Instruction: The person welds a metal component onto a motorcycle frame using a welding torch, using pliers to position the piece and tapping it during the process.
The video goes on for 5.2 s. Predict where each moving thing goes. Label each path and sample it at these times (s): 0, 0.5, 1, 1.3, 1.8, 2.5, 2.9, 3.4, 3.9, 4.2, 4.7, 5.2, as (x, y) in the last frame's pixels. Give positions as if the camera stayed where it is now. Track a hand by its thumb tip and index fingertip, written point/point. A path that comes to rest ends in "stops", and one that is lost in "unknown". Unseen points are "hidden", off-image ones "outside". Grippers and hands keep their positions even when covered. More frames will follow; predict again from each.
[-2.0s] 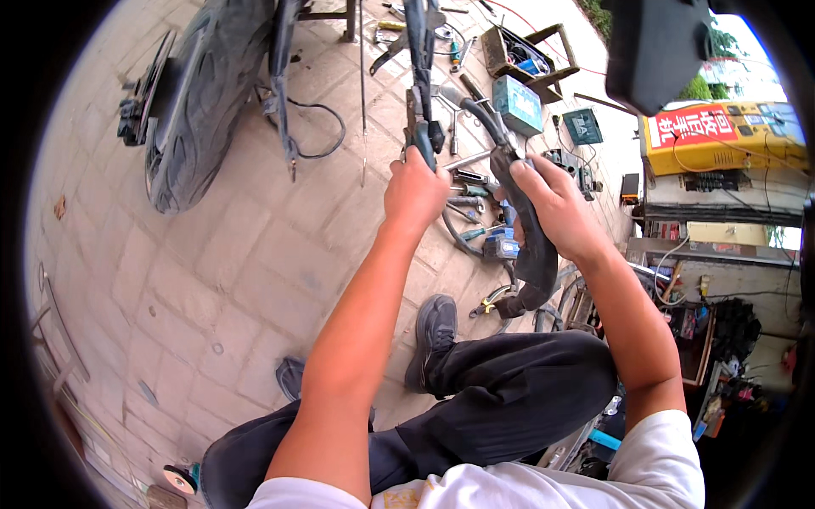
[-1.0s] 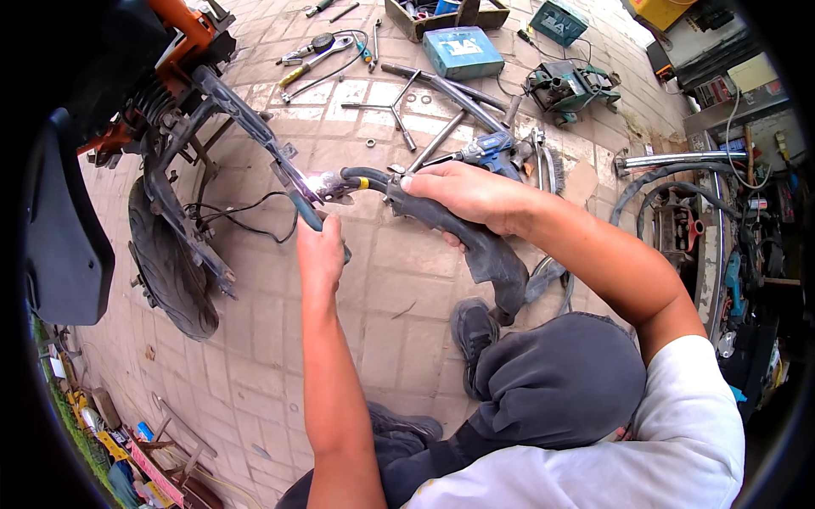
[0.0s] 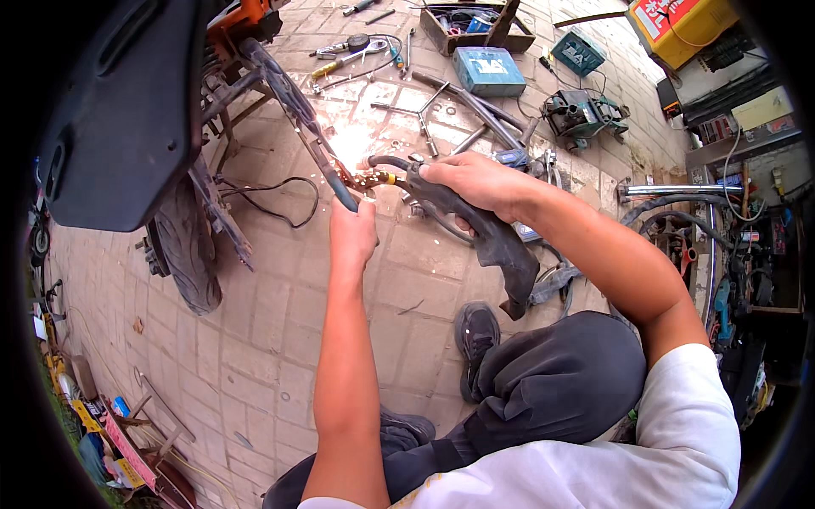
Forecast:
black welding torch: (437, 195) (436, 195) (400, 198) (368, 194) (363, 186) (353, 181) (348, 175) (356, 190) (363, 268) (336, 265) (330, 276) (339, 267)
teal-handled pliers: (336, 183) (335, 184) (338, 179) (339, 180) (339, 177) (337, 177) (337, 175) (333, 185) (312, 258) (307, 265) stops
left hand: (365, 201)/(358, 201) (366, 202)/(358, 201) (375, 199)/(360, 197) (388, 194)/(369, 196) (388, 193)/(371, 194) (390, 193)/(371, 193) (392, 192)/(372, 193) (379, 203)/(366, 202) (336, 262)/(326, 269) (309, 212)/(332, 215) (320, 261)/(343, 253) (334, 249)/(354, 255)
right hand: (422, 172)/(426, 199) (423, 172)/(428, 199) (384, 199)/(404, 203) (347, 198)/(373, 191) (340, 184)/(365, 187) (332, 178)/(361, 188) (326, 174)/(360, 184) (336, 188)/(364, 188) (334, 251)/(357, 269) (311, 269)/(338, 270) (387, 245)/(400, 235) (372, 220)/(388, 176)

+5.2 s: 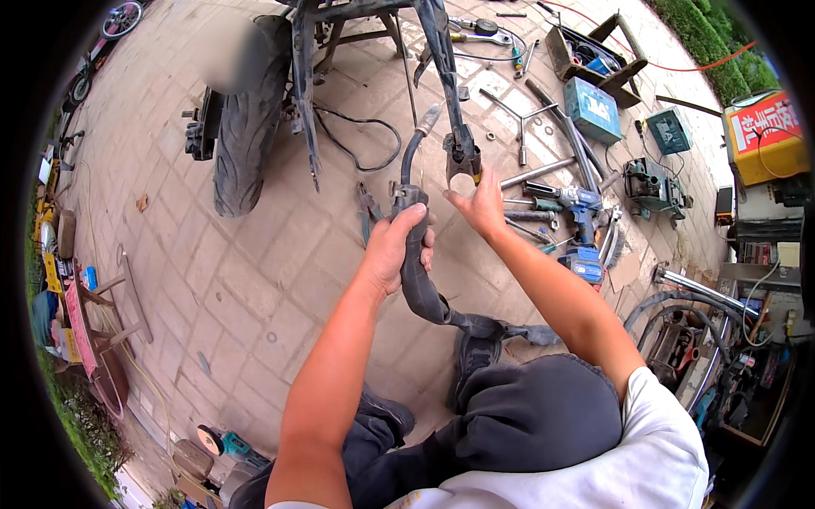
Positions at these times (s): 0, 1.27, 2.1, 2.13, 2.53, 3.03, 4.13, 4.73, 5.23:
black welding torch: (413, 227) (421, 220) (424, 224) (424, 228) (411, 268) (400, 246) (428, 287) (426, 278) (426, 278)
left hand: (418, 206)/(430, 221) (424, 197)/(439, 216) (338, 258)/(331, 265) (337, 264)/(332, 270) (368, 307)/(369, 299) (338, 337)/(337, 336) (366, 238)/(352, 232) (350, 233)/(337, 227) (353, 226)/(341, 223)
right hand: (446, 196)/(479, 162) (469, 208)/(498, 192) (415, 222)/(426, 233) (416, 227)/(427, 238) (405, 279)/(428, 287) (396, 244)/(404, 260) (414, 288)/(450, 274) (367, 230)/(367, 249) (366, 221)/(362, 241)

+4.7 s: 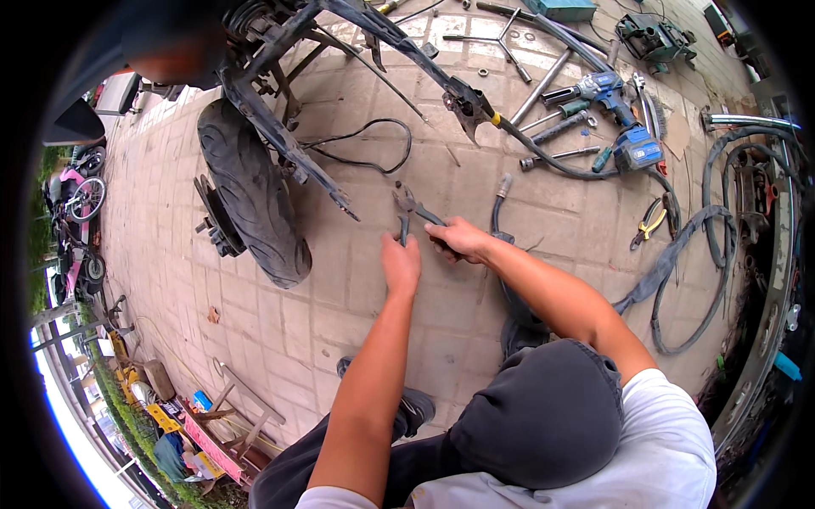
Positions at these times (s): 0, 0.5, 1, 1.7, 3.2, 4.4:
teal-handled pliers: (413, 210) (410, 207) (410, 204) (410, 204) (477, 261) (479, 254)
left hand: (411, 236)/(397, 237) (411, 228)/(399, 231) (411, 227)/(399, 231) (410, 229)/(398, 231) (435, 236)/(434, 217) (429, 232)/(413, 192)
right hand: (425, 225)/(435, 242) (420, 218)/(426, 238) (420, 216)/(427, 235) (421, 218)/(427, 240) (486, 306)/(463, 277) (490, 304)/(467, 275)

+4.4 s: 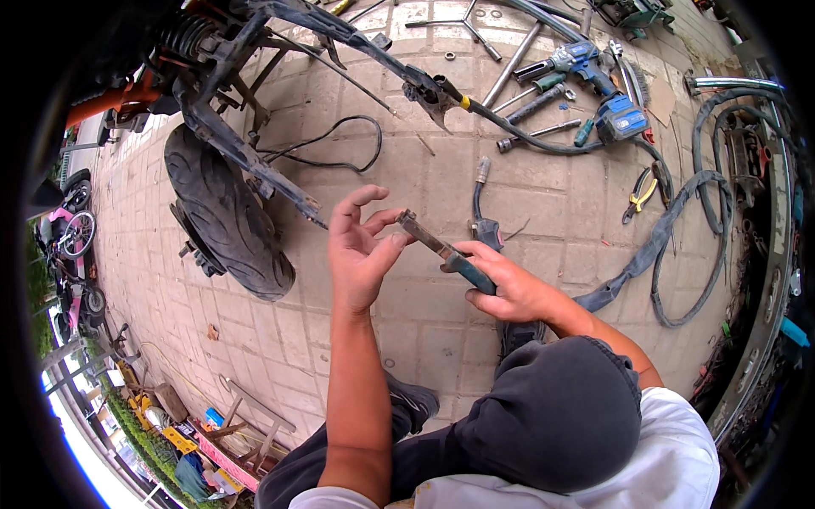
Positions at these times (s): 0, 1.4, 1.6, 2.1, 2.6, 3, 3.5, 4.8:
black welding torch: (486, 234) (486, 239) (488, 237) (487, 236) (541, 230) (454, 159) (435, 146) (440, 152)
teal-handled pliers: (448, 255) (400, 112) (406, 106) (411, 104) (407, 104) (409, 101) (404, 102) (405, 109)
left hand: (400, 232)/(378, 192) (423, 122)/(428, 130) (434, 117)/(436, 127) (442, 111)/(441, 121) (437, 112)/(438, 123) (438, 111)/(442, 120) (432, 117)/(434, 124) (433, 125)/(433, 128)
right hand: (476, 297)/(448, 271) (482, 270)/(501, 234) (482, 266)/(505, 230) (485, 261)/(504, 237) (534, 250)/(534, 236) (449, 186)/(477, 180) (425, 169)/(466, 175) (436, 178)/(476, 173)

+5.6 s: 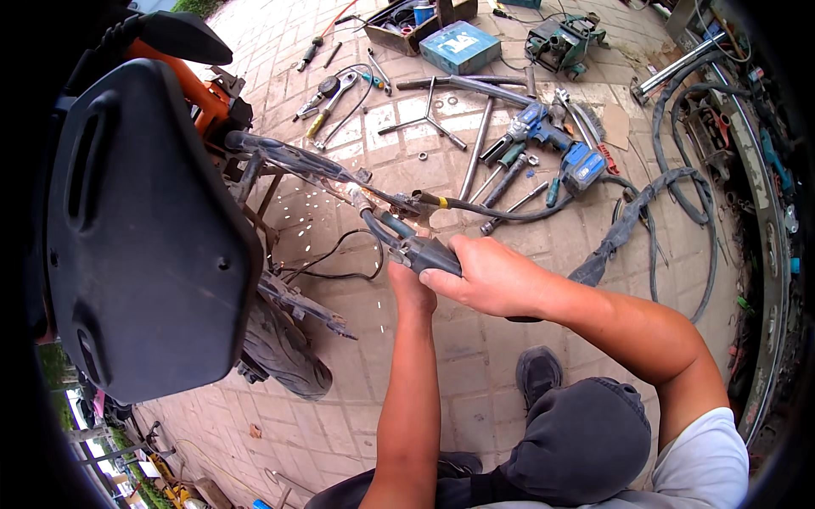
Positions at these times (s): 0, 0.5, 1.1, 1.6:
black welding torch: (432, 256) (438, 256) (454, 260) (458, 251)
teal-handled pliers: (396, 224) (398, 222) (402, 221) (416, 228)
left hand: (421, 236)/(423, 235) (424, 234)/(428, 237) (432, 226)/(433, 228) (434, 226)/(435, 226)
right hand: (429, 279)/(458, 270) (434, 279)/(462, 271) (450, 280)/(467, 271) (447, 251)/(466, 264)

